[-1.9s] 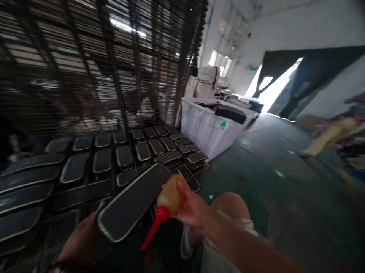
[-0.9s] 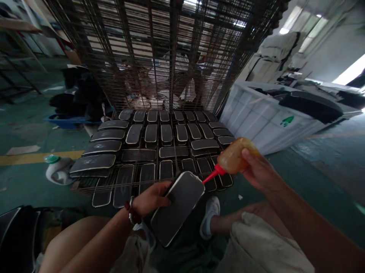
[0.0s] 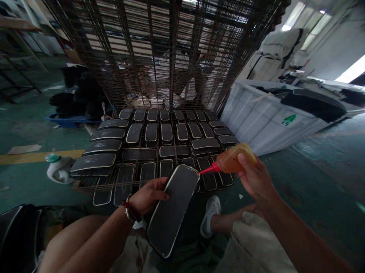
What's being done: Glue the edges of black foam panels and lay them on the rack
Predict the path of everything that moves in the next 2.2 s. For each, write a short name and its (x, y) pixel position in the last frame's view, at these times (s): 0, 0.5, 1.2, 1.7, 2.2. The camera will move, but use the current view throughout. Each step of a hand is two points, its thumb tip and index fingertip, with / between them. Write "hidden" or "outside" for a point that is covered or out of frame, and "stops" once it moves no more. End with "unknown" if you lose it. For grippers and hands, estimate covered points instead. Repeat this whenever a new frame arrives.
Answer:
amber glue bottle with red nozzle: (234, 160) (229, 169) (221, 190) (218, 205) (220, 204)
black foam panel with white edge: (173, 209) (172, 209) (168, 205) (164, 196) (159, 184)
left hand: (171, 201)/(178, 188) (171, 198)/(177, 186) (167, 192)/(170, 183) (161, 186)/(165, 178) (154, 176)/(154, 171)
right hand: (239, 154)/(238, 149) (234, 164)/(235, 159) (225, 188)/(227, 176) (223, 209)/(222, 184) (224, 207)/(226, 183)

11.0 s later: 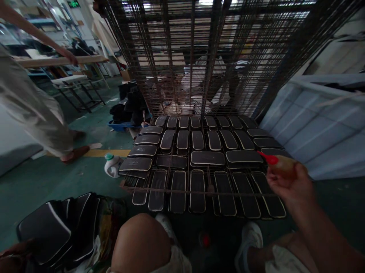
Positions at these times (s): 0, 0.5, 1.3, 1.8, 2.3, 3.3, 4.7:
amber glue bottle with red nozzle: (283, 167) (289, 168) (316, 181) (316, 189) (318, 195) (334, 204) (290, 246)
black foam panel with white edge: hidden hidden (216, 232) (217, 247) (216, 245) (213, 227) (205, 214)
right hand: (293, 165)/(287, 163) (301, 165)/(291, 164) (337, 169)/(313, 161) (331, 182)/(309, 169) (333, 189)/(311, 173) (355, 194)/(345, 186) (301, 247)/(292, 220)

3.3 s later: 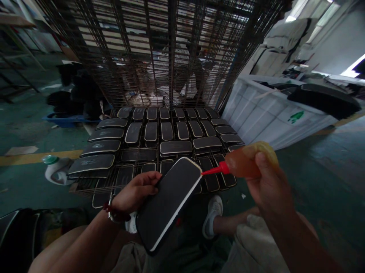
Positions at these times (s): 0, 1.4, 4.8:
amber glue bottle with red nozzle: (248, 162) (222, 198) hidden
black foam panel with white edge: (169, 203) (163, 195) hidden
left hand: (161, 193)/(165, 183) (157, 183)/(156, 176) unknown
right hand: (256, 152)/(255, 149) (226, 196)/(225, 180) unknown

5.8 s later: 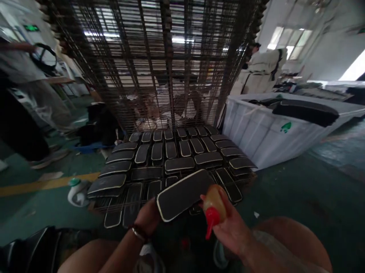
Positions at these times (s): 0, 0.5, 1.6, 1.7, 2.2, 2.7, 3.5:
amber glue bottle with red nozzle: (214, 205) (199, 217) (232, 177) (233, 175) (229, 179) (223, 190) (214, 210)
black foam panel with white edge: (185, 195) (174, 217) (177, 219) (177, 220) (175, 220) (173, 218) (171, 209)
right hand: (219, 190)/(210, 192) (197, 201)/(194, 205) (234, 171)/(237, 168) (235, 171)/(238, 168) (232, 173)/(236, 170) (227, 183)/(230, 181) (216, 210)/(219, 194)

